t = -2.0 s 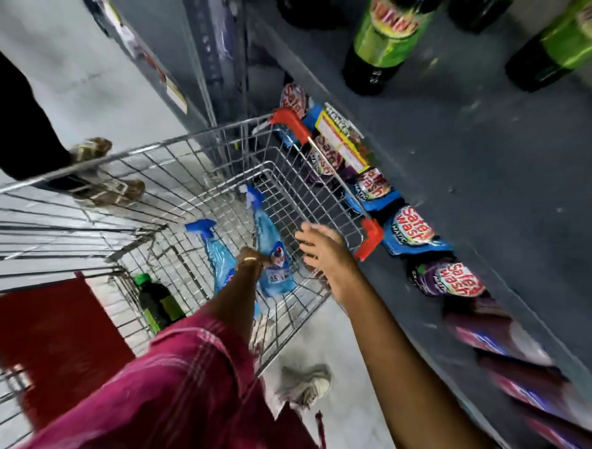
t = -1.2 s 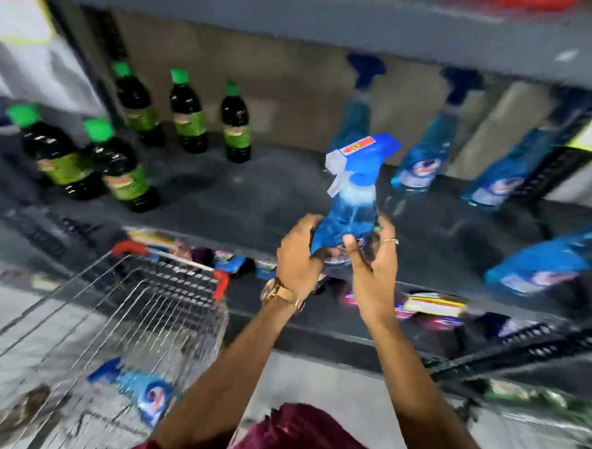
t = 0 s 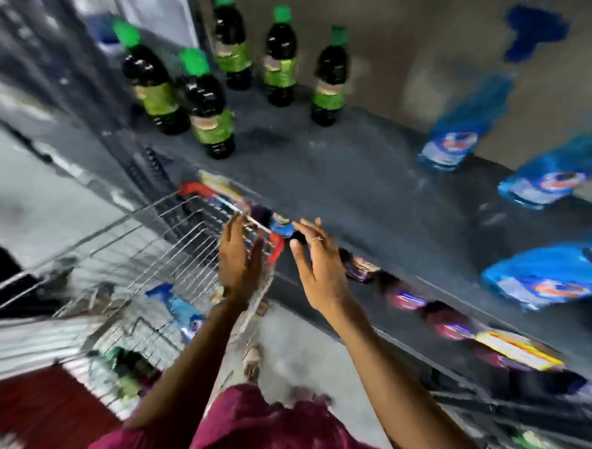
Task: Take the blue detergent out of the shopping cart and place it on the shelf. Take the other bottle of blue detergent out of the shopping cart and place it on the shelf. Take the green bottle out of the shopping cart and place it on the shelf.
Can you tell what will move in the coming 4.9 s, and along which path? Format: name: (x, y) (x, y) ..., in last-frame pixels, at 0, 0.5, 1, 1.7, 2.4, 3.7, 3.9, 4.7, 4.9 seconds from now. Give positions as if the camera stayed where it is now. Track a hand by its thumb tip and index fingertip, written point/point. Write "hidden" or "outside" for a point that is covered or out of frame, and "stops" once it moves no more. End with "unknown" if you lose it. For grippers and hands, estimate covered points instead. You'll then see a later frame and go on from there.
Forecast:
blue detergent spray bottle: (182, 313) (187, 320) (188, 312) (367, 181) (449, 200) hidden hidden hidden hidden
dark bottle with green cap and label: (131, 368) (131, 368) (131, 368) (131, 368) (131, 368) (131, 368) (125, 366) (148, 320) (155, 294)
left hand: (258, 233)/(244, 216) (196, 330)/(187, 340) (193, 329)/(183, 327) (343, 224)/(330, 199) (417, 240)/(421, 213) (147, 381)/(118, 400) (143, 374)/(137, 390) (172, 316)/(170, 323) (174, 315)/(173, 303)
right hand: (294, 243)/(296, 229) (196, 287)/(199, 292) (192, 279)/(193, 279) (364, 212)/(388, 190) (443, 236)/(500, 229) (170, 324)/(184, 318) (167, 329)/(181, 322) (185, 309)/(193, 310) (173, 288)/(187, 277)

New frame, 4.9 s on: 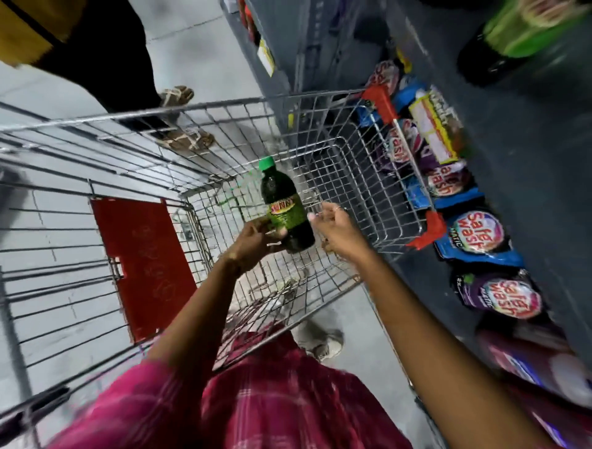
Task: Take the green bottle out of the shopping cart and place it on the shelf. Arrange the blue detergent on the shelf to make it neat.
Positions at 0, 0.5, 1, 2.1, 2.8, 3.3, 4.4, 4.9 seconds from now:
dark bottle with green cap and label: (285, 206) outside outside outside outside outside outside outside
left hand: (287, 235)/(290, 221) (515, 199)/(553, 146) (552, 151)/(583, 111) (526, 146)/(542, 122) (524, 144)/(549, 106) (511, 142)/(541, 109) outside outside
right hand: (308, 214)/(319, 205) (535, 205)/(589, 175) outside (575, 157)/outside (571, 156)/outside (567, 151)/outside outside outside

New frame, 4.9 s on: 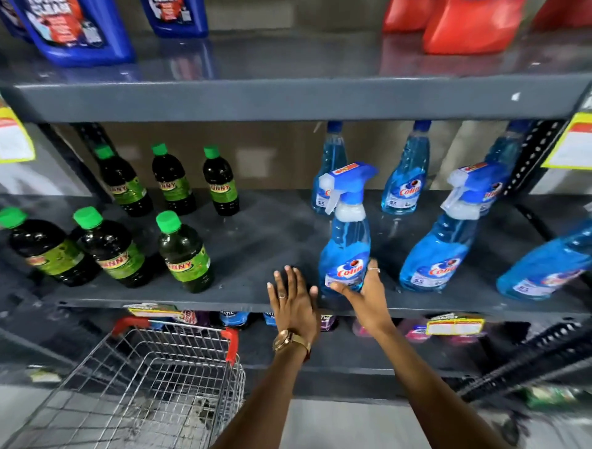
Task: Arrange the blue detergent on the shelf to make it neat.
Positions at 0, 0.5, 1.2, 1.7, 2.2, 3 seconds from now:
blue detergent spray bottle: (446, 241) (446, 241) (446, 241) (438, 238) (437, 244) (434, 246)
left hand: (309, 286)/(293, 268) (305, 286)/(293, 266) (340, 328)/(318, 290) (397, 290)/(380, 263) stops
right hand: (331, 286)/(351, 267) (324, 287)/(343, 269) (355, 296)/(375, 267) (417, 280)/(438, 264) (419, 286)/(441, 270) (419, 286)/(438, 268)

